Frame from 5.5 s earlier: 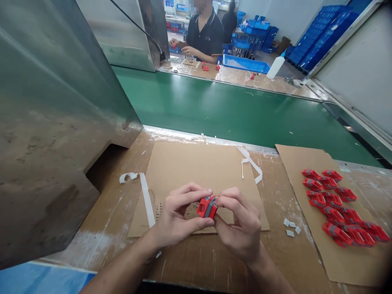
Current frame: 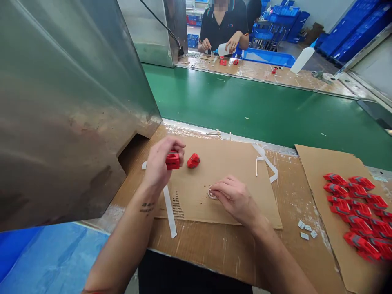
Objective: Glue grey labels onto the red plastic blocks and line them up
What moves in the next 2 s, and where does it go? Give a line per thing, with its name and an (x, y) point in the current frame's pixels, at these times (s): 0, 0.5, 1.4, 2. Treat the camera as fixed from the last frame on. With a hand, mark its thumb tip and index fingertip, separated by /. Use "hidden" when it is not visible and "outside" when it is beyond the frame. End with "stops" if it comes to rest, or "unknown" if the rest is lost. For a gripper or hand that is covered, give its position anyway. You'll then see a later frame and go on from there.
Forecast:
red plastic block with grey stripe: (173, 161) (191, 157) (183, 154) (184, 160)
left hand: (175, 141)/(182, 146) (195, 157)/(191, 149) (192, 158)/(182, 153) (182, 144)/(185, 150)

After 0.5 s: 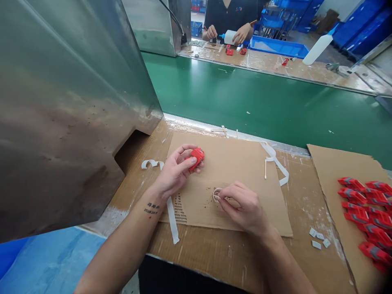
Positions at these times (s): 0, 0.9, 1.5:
red plastic block with grey stripe: (195, 159) (187, 156) (188, 162)
left hand: (200, 159)/(196, 150) (197, 160)/(186, 154) (186, 145)/(189, 151)

